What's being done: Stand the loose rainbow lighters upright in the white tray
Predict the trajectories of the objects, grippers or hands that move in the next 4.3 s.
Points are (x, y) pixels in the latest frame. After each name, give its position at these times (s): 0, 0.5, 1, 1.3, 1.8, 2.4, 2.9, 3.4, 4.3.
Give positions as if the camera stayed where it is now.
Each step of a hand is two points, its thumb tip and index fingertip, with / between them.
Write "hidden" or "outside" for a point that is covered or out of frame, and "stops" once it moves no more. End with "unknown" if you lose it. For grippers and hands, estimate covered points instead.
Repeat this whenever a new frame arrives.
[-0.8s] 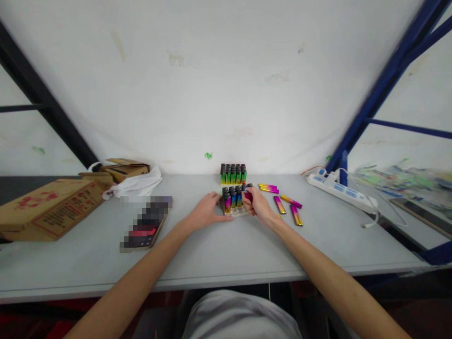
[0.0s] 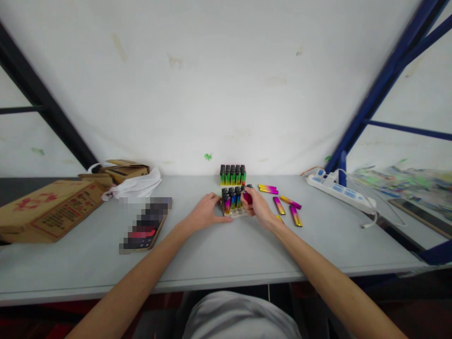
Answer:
pink and gold lighter: (248, 199) (238, 207) (233, 203) stops
pink and gold lighter: (267, 186) (267, 186) (267, 186) (267, 186) (268, 177) (256, 189) (249, 200) (250, 199) (241, 203)
right hand: (244, 188)/(246, 203) (233, 204)/(237, 205) (234, 204)/(243, 210) (269, 187)/(269, 188) (272, 179)/(269, 178) (255, 183)/(254, 189) (248, 191)/(253, 205) (249, 186)/(252, 203) (241, 203)/(243, 206)

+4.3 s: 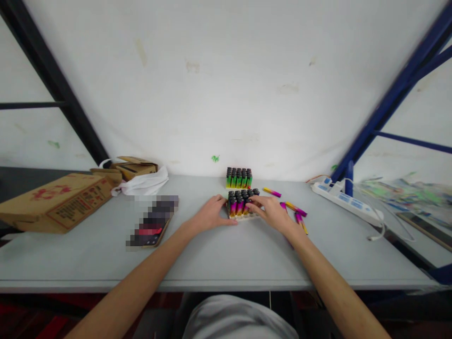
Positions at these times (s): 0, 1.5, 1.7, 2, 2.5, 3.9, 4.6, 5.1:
pink and gold lighter: (272, 192) (262, 198) (261, 202) (263, 200) (265, 199) (253, 201) stops
pink and gold lighter: (297, 209) (297, 209) (297, 209) (297, 209) (297, 209) (294, 205) (260, 190) (251, 203)
right hand: (246, 206)/(248, 209) (259, 188)/(260, 203) (256, 193)/(261, 207) (259, 192)/(262, 206) (263, 189)/(255, 200) (290, 202)/(290, 203) (259, 186)/(254, 191) (247, 196)/(244, 205)

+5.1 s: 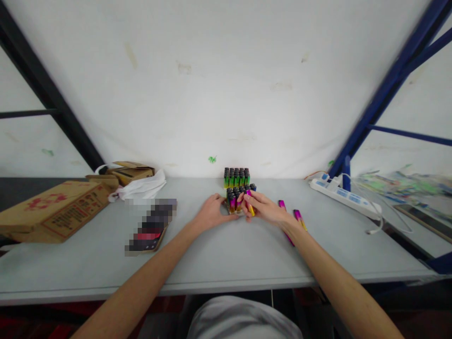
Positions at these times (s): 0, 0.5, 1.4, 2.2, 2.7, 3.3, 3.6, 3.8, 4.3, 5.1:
pink and gold lighter: (249, 202) (252, 202) (243, 204) (235, 207) stops
pink and gold lighter: (282, 206) (282, 206) (282, 206) (282, 206) (282, 208) (265, 183) (266, 191) (261, 199) (261, 201) (259, 202)
right hand: (245, 196)/(243, 205) (244, 199)/(252, 209) (240, 204)/(244, 209) (233, 208)/(237, 210) (277, 202)/(282, 198) (261, 184)/(261, 184) (257, 188)/(263, 200) (251, 194)/(258, 206) (253, 198)/(258, 208) (249, 199)/(257, 209)

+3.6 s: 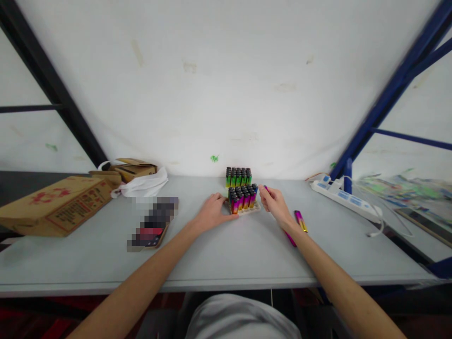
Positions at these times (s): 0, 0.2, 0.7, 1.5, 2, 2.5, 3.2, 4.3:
pink and gold lighter: (268, 191) (263, 198) (263, 201) (261, 202) (263, 201) (255, 201) (245, 204) (243, 205)
right hand: (259, 187)/(264, 200) (253, 194)/(260, 206) (254, 198)/(260, 208) (251, 199)/(258, 209) (254, 199)/(260, 208) (250, 201)/(252, 207) (245, 206)/(245, 209) (243, 207)/(247, 207)

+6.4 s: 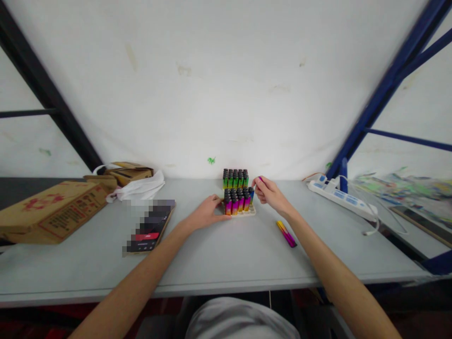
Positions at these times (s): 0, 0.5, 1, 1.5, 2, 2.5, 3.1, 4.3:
pink and gold lighter: (286, 234) hidden hidden hidden hidden hidden hidden (276, 201)
pink and gold lighter: (261, 183) (260, 199) (258, 199) (258, 200) (256, 197) (245, 206) (241, 207) (241, 206)
right hand: (256, 179)/(255, 188) (251, 196)/(258, 206) (248, 196)/(257, 207) (250, 198)/(258, 207) (249, 195)/(252, 204) (246, 203)/(252, 209) (240, 208)/(247, 210) (270, 188)/(266, 191)

